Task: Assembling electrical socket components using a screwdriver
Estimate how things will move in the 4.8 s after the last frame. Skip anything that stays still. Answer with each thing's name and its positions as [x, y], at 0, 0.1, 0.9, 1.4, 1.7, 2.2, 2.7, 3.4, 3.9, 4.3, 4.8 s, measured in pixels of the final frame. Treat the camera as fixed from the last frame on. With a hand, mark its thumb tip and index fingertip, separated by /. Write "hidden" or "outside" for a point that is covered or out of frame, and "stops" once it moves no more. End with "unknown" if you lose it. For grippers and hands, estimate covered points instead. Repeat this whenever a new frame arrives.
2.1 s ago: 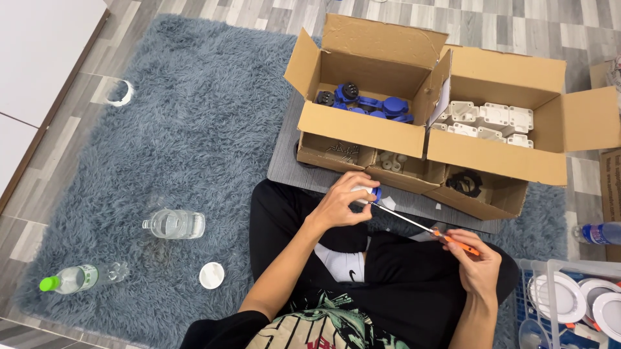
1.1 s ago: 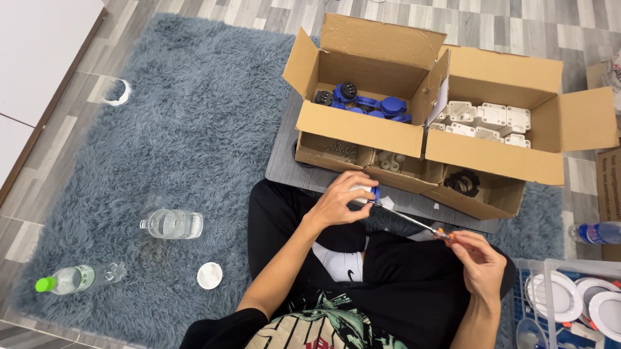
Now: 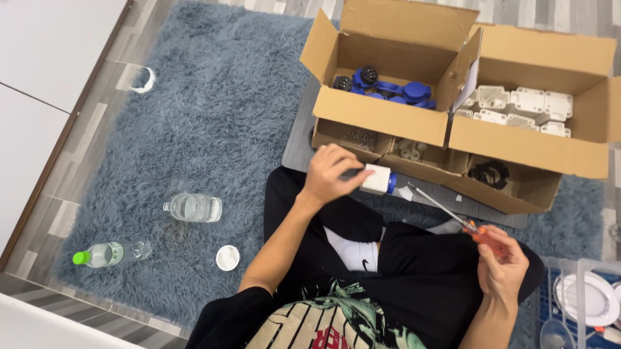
orange-handled screwdriver: [460, 222] [459, 220] [456, 224] [442, 216] [440, 213] [438, 213] [431, 213] [428, 216] [431, 217] [431, 214] [439, 221]
left hand: [374, 170]/[359, 168] [385, 185]/[374, 170] [377, 197]/[388, 181] [386, 201]/[387, 190] [388, 196]/[389, 190] [386, 197]/[387, 192] [381, 198]/[386, 195] [378, 198]/[384, 194] [380, 197]/[385, 194] [379, 196]/[384, 194] [385, 196]/[384, 193]
right hand: [482, 244]/[489, 234] [483, 243]/[490, 232] [494, 240]/[492, 236] [487, 240]/[485, 234] [487, 237]/[485, 231] [480, 226]/[470, 231] [482, 235]/[470, 226] [474, 224]/[465, 223] [473, 224]/[464, 225] [468, 232]/[468, 224] [468, 240]/[472, 235]

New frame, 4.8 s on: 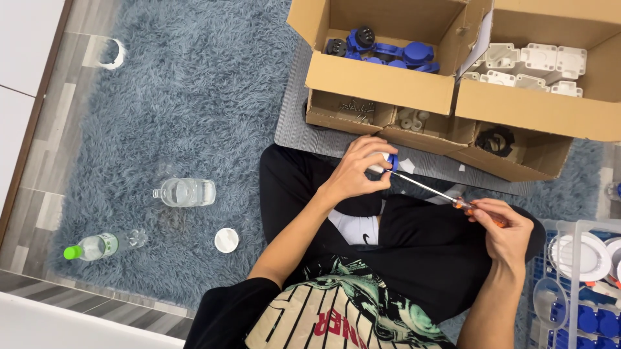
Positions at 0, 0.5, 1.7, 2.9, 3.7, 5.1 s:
orange-handled screwdriver: [451, 200] [462, 206] [395, 223] [383, 244] [383, 244] [377, 219]
blue socket with black core: [392, 162] [393, 158] [392, 153] [381, 189] [383, 222] [359, 200]
black rubber gasket ring: hidden hidden hidden hidden [392, 219] [523, 145]
left hand: [388, 172]/[387, 170] [396, 173]/[400, 171] [381, 178]/[399, 161] [393, 217]/[394, 185] [390, 242]/[385, 217] [361, 206]/[357, 189]
right hand: [473, 211]/[477, 207] [486, 215]/[489, 211] [386, 238]/[386, 225] [406, 216]/[402, 210] [400, 210]/[395, 209] [369, 232]/[375, 221]

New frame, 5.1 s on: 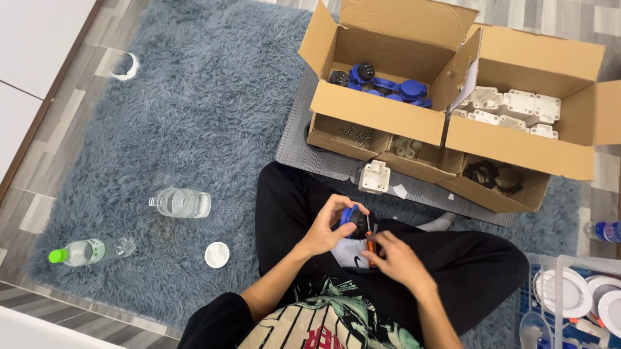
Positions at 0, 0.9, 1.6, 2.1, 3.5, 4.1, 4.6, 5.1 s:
orange-handled screwdriver: [370, 238] [381, 228] [396, 229] [382, 230] [386, 239] [385, 238] [384, 237] [390, 239]
blue socket with black core: [353, 220] [343, 206] [328, 196] [333, 200] stops
left hand: [355, 226]/[352, 209] [326, 195]/[345, 186] [321, 186]/[334, 182] [328, 190]/[341, 186] [339, 192]/[344, 191] [336, 189]/[341, 189] stops
right hand: [361, 254]/[367, 244] [385, 242]/[387, 227] [413, 250]/[421, 238] [402, 247]/[407, 238] [391, 255]/[396, 242] [388, 249]/[394, 239] [386, 253]/[391, 239] [395, 251]/[398, 241]

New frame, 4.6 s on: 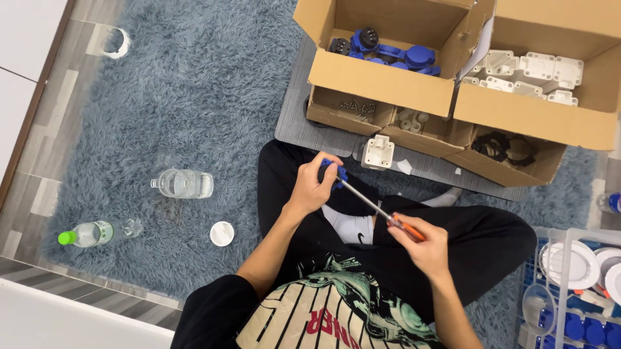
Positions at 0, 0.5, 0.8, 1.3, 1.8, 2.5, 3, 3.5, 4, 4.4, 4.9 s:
orange-handled screwdriver: [385, 215] [390, 217] [391, 218] [392, 219] [397, 222] [396, 217] [395, 220] stops
blue socket with black core: [334, 174] [335, 173] [338, 174] [341, 176] [351, 177] stops
left hand: [335, 166]/[341, 166] [333, 165]/[343, 164] [337, 165]/[347, 165] [344, 166]/[349, 168] [341, 162]/[356, 165] [341, 158]/[355, 164] [341, 162]/[354, 167] [342, 163]/[355, 168] [343, 164]/[354, 170] [347, 162]/[353, 166] [347, 159]/[354, 164]
right hand: [390, 230]/[395, 217] [398, 228]/[402, 218] [397, 230]/[401, 221] [399, 231]/[402, 221] [403, 232]/[410, 223] [408, 229]/[413, 223] [402, 231]/[408, 222] [399, 231]/[409, 223] [399, 232]/[406, 221] stops

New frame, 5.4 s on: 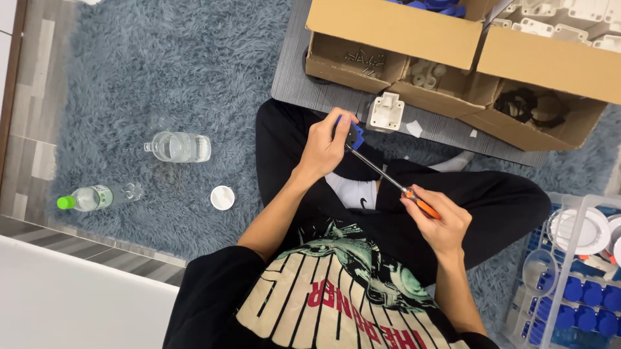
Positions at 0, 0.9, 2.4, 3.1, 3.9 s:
orange-handled screwdriver: [397, 185] [387, 191] [345, 197] [380, 169] [376, 163]
blue socket with black core: [352, 136] [350, 140] [287, 141] [321, 160] [358, 180]
left hand: [347, 117]/[357, 123] [350, 123]/[357, 126] [283, 135]/[288, 121] [328, 164]/[332, 145] [349, 161]/[371, 166]
right hand: [405, 197]/[413, 189] [398, 201]/[395, 195] [356, 216]/[348, 209] [367, 190]/[372, 174] [347, 201]/[370, 169]

